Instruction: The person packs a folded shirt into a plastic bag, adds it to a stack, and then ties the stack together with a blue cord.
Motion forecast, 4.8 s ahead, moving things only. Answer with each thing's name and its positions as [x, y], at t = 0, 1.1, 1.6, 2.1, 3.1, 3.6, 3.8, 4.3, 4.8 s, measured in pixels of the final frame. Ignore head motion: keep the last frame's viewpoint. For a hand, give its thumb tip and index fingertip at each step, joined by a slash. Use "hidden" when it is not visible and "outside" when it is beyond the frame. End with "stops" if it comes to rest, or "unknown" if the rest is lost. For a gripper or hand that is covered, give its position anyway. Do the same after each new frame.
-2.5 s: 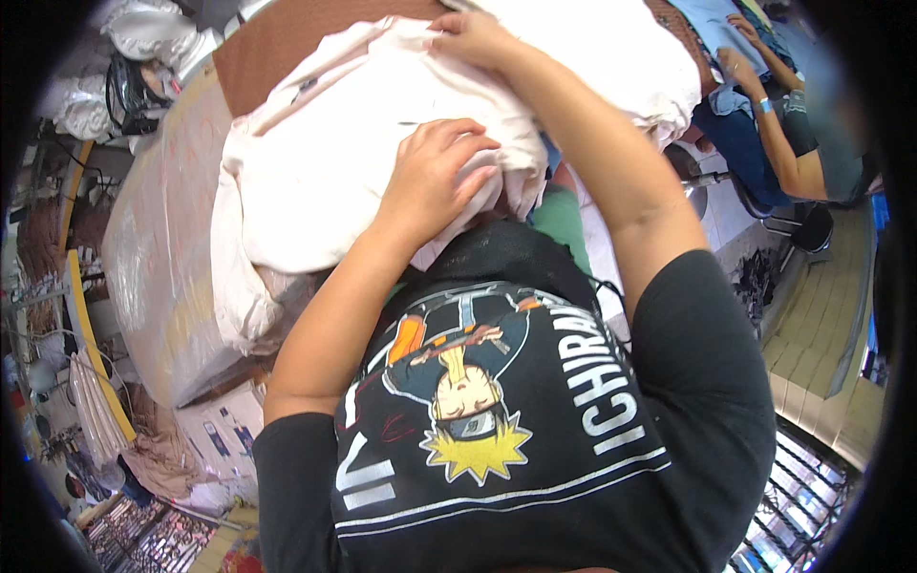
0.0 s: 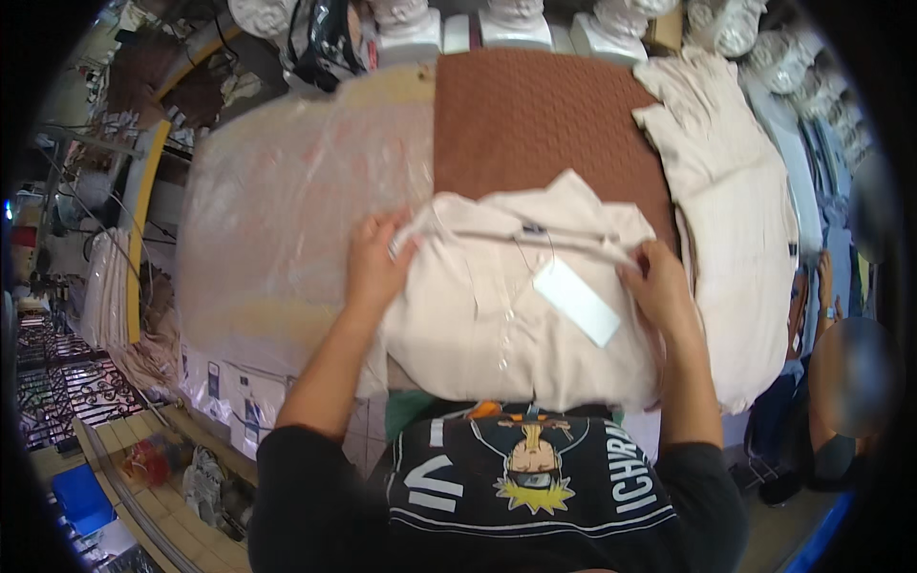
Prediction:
cream shirt: [516, 308] outside [639, 337] hidden [524, 284] [603, 317] [600, 313] [599, 346] [620, 288]
white hang tag: [576, 302] outside [674, 402] [771, 239] hidden hidden hidden hidden hidden

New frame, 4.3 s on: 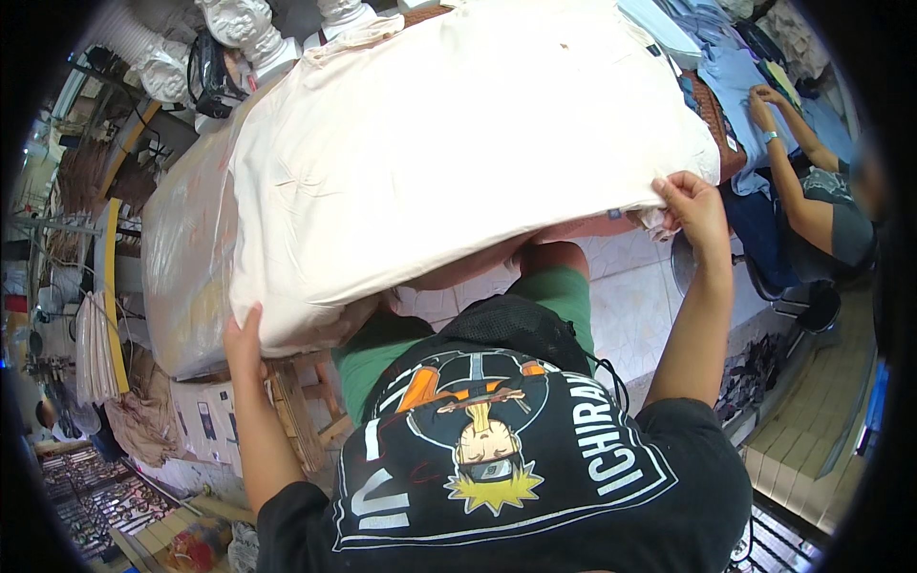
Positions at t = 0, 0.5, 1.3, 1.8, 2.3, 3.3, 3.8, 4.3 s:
cream shirt: [451, 158] [482, 138] [500, 101] [506, 129] [505, 122] [377, 164] [377, 165] [382, 170]
left hand: [254, 303]/[254, 301] [398, 42]/[398, 37] outside outside [549, 54]/[550, 49] [352, 200]/[330, 175] [239, 163]/[233, 156] [242, 159]/[241, 167]
right hand: [657, 180]/[660, 190] [587, 66]/[587, 59] [565, 40]/[572, 53] [573, 46]/[582, 55] [593, 100]/[604, 108] [484, 126]/[489, 90] [426, 136]/[426, 101] [408, 73]/[415, 53]

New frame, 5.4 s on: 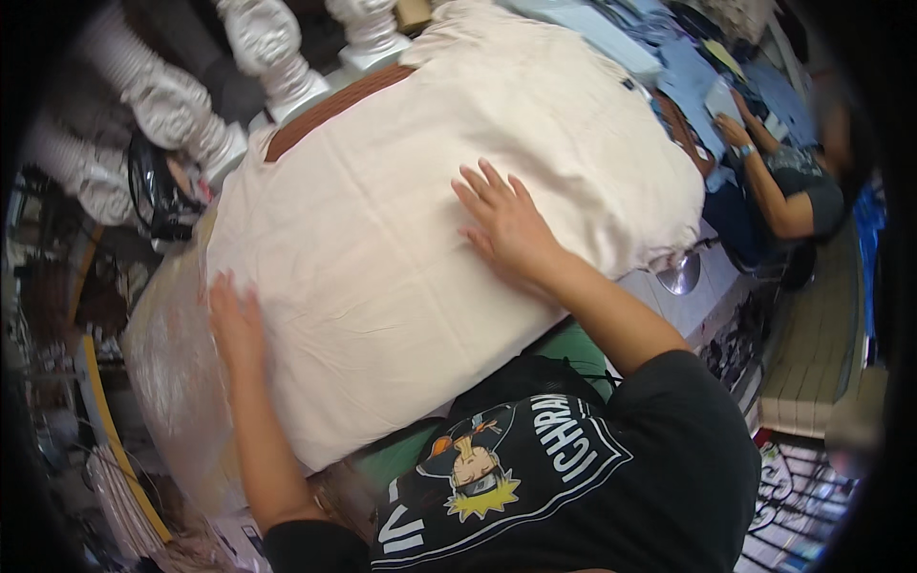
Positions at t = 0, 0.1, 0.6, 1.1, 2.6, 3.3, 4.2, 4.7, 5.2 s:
cream shirt: [408, 258] [414, 252] [378, 304] [368, 263] [354, 287] [348, 330] [343, 335] [337, 328] [339, 322]
white hang tag: hidden hidden hidden hidden hidden [254, 304] [189, 322] [247, 356] [247, 356]
left hand: [251, 290]/[228, 271] [298, 304]/[268, 283] [276, 414]/[271, 412] [370, 411]/[349, 410] [205, 283]/[207, 273] [239, 290]/[236, 285] [223, 332]/[207, 319] [237, 287]/[229, 264] [249, 266]/[255, 258]
right hand: [466, 230]/[459, 185] [492, 247]/[495, 199] [514, 230]/[519, 185] [513, 223]/[516, 182] [451, 247]/[438, 211] [253, 264]/[261, 261] [252, 267]/[263, 269] [244, 277]/[256, 280] [240, 272]/[252, 274]

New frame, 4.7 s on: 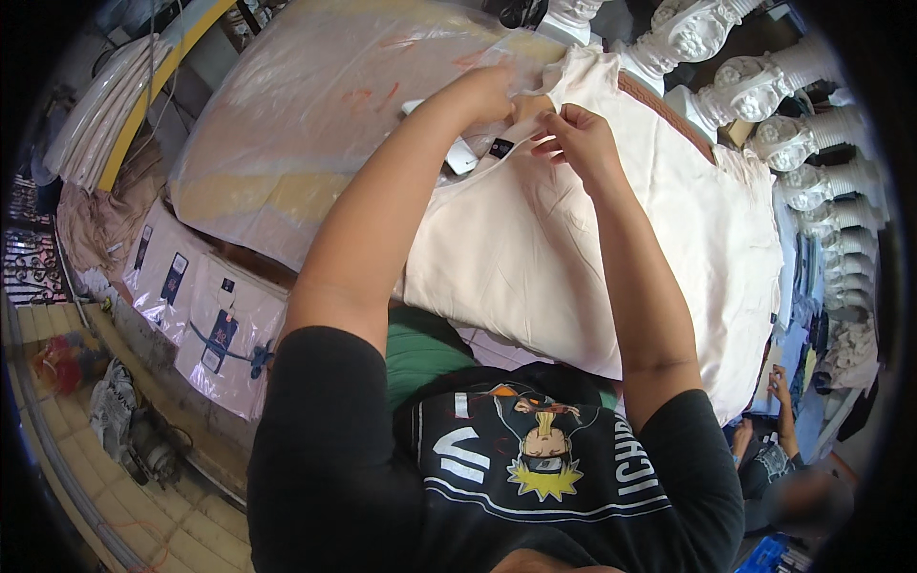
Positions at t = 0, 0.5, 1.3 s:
white hang tag: [456, 152] [456, 152] [436, 137]
left hand: [506, 105]/[514, 86] [525, 107]/[527, 109] [430, 139]/[412, 110]
right hand: [542, 114]/[540, 127] [549, 110]/[546, 121] [518, 127]/[511, 120]

